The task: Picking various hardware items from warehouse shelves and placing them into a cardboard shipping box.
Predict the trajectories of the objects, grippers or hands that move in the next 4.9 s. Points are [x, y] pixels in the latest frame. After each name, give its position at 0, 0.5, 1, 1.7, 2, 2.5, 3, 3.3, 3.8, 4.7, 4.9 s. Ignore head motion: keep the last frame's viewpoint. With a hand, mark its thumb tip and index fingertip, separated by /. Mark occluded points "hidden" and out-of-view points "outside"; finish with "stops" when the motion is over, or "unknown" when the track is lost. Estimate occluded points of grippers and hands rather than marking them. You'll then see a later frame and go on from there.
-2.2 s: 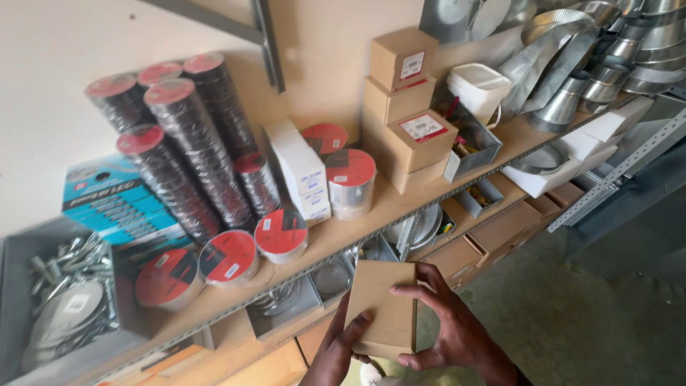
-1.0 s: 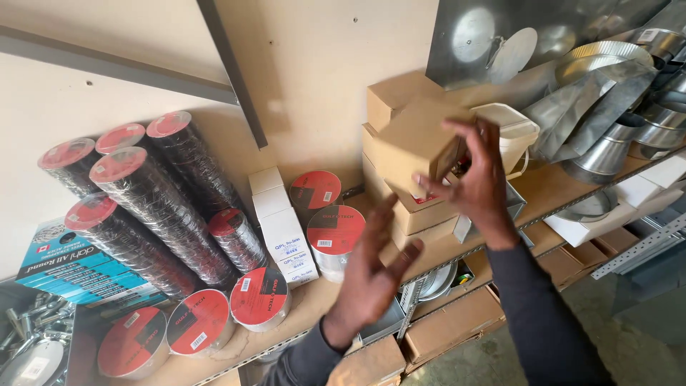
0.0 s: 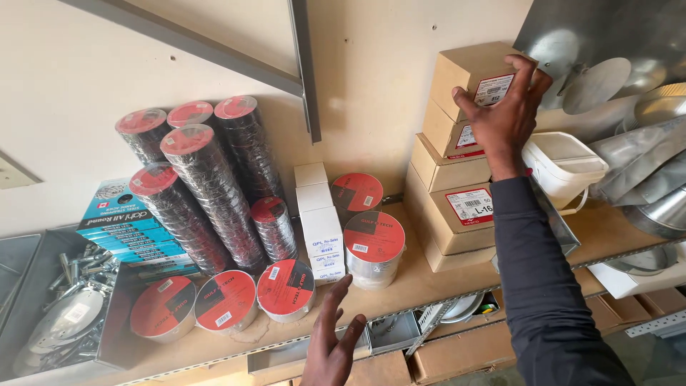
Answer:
left hand: [361, 319]/[349, 277] [360, 332]/[350, 291] [359, 346]/[352, 305] [349, 349]/[339, 309] [332, 349]/[318, 310] [315, 360]/[302, 322] outside/[274, 347] outside/[233, 380] outside outside outside
right hand: [458, 94]/[508, 64] [455, 99]/[510, 65] [456, 99]/[511, 65] [459, 214]/[500, 170] [450, 290]/[481, 242] [428, 312]/[444, 268] [386, 324]/[393, 279] [349, 340]/[351, 294] outside/[268, 338] outside outside

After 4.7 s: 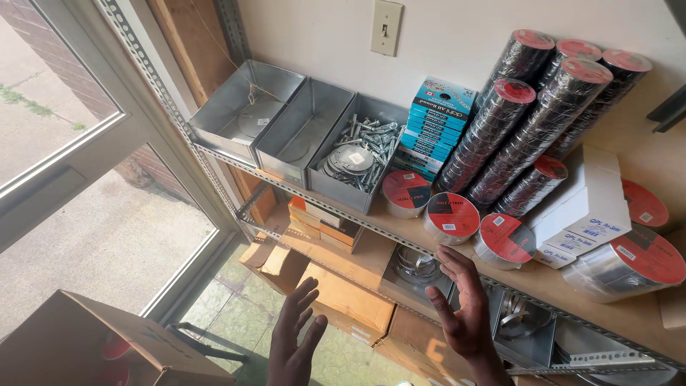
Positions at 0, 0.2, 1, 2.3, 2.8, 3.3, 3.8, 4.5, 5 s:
left hand: [323, 315]/[316, 283] [301, 323]/[297, 291] [242, 348]/[241, 315] [205, 348]/[193, 335] outside outside outside outside outside
right hand: [431, 288]/[440, 253] [412, 290]/[419, 256] [327, 308]/[330, 276] [227, 282]/[212, 267] [177, 336]/[153, 322] outside/[56, 377] outside [144, 350]/[127, 359] [128, 344]/[112, 353]

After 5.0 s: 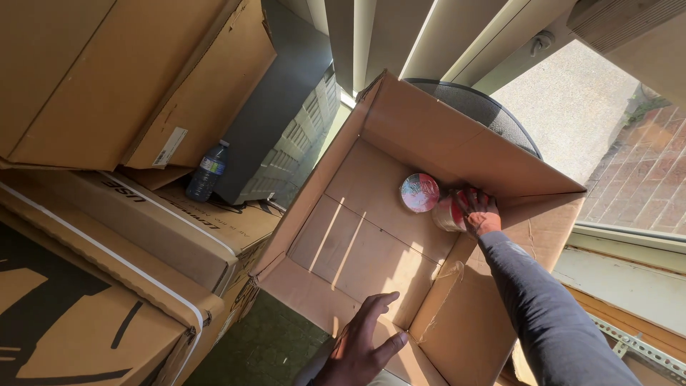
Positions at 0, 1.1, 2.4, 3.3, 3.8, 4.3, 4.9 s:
foil tape roll with red label: [461, 210] [460, 342] outside outside outside outside outside
left hand: [403, 334]/[399, 295] [453, 365]/[408, 285] outside outside outside outside outside
right hand: [461, 217]/[452, 196] [471, 382]/[454, 306] outside outside outside outside outside

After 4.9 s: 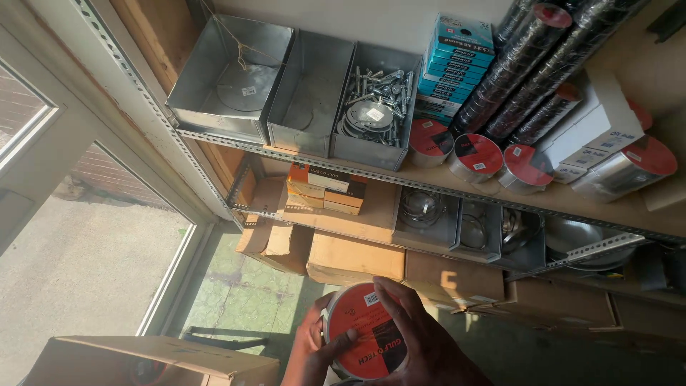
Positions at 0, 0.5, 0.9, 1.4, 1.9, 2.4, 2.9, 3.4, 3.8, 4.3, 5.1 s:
foil tape roll with red label: [366, 331] [401, 339] [465, 330] [498, 313] [518, 275] [537, 189] [525, 162] [529, 159] [531, 159] [533, 164] [533, 164]
left hand: [355, 330]/[345, 293] [397, 337]/[382, 298] [473, 326]/[458, 293] [504, 305]/[477, 277] [530, 274]/[493, 247] [526, 271]/[504, 255] [486, 282]/[474, 269] [488, 287]/[474, 273] [485, 294]/[471, 280] [475, 297]/[461, 282] [451, 299]/[430, 280]
right hand: outside/[375, 287] outside/[422, 302] [461, 379]/[493, 292] [514, 343]/[541, 276] [530, 304]/[551, 244] [535, 211]/[568, 162] [520, 179]/[552, 146] [522, 173]/[539, 142] [527, 176]/[540, 143] [534, 195]/[550, 159] [496, 298]/[485, 245]

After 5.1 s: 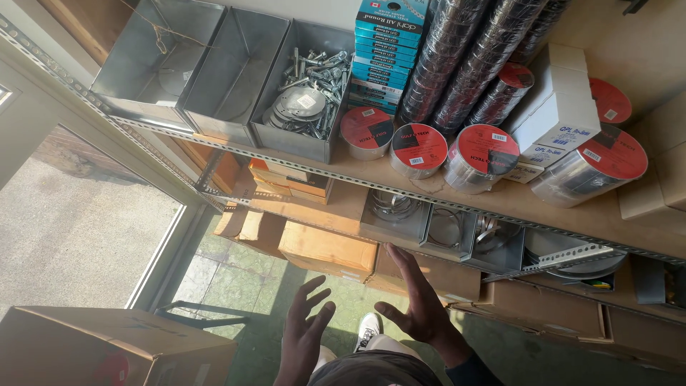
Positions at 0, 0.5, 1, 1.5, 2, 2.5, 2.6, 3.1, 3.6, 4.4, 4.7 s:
left hand: [332, 302]/[328, 279] [287, 309]/[286, 284] [238, 320]/[241, 295] [187, 350]/[194, 324] [159, 357]/[170, 330] [152, 365]/[163, 342] [152, 371]/[160, 348] outside outside outside outside
right hand: [377, 305]/[388, 246] [332, 308]/[342, 250] [281, 313]/[285, 264] [222, 344]/[231, 297] [186, 365]/[193, 317] [196, 352]/[181, 312] [190, 355]/[171, 318] outside/[127, 379] outside outside outside/[68, 369]

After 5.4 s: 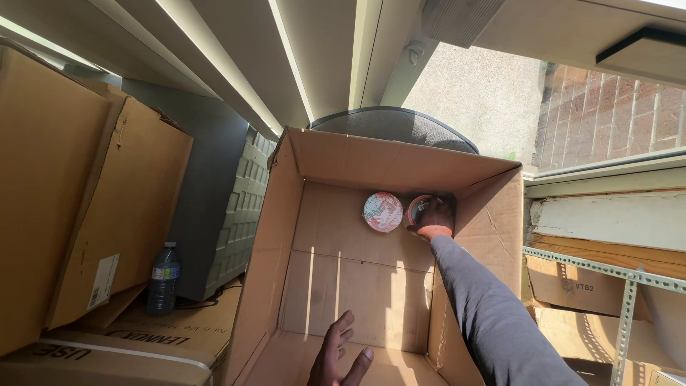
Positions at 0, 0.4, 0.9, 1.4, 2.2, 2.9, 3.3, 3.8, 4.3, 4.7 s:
tape roll with black and orange label: [426, 211] [417, 212] [407, 271] outside outside outside outside outside outside outside
left hand: [367, 352]/[350, 316] [363, 351]/[343, 310] [363, 351]/[347, 308] outside/[444, 374] outside outside outside outside outside outside
right hand: [406, 230]/[435, 198] [399, 234]/[427, 191] [400, 304]/[417, 238] outside outside outside unknown

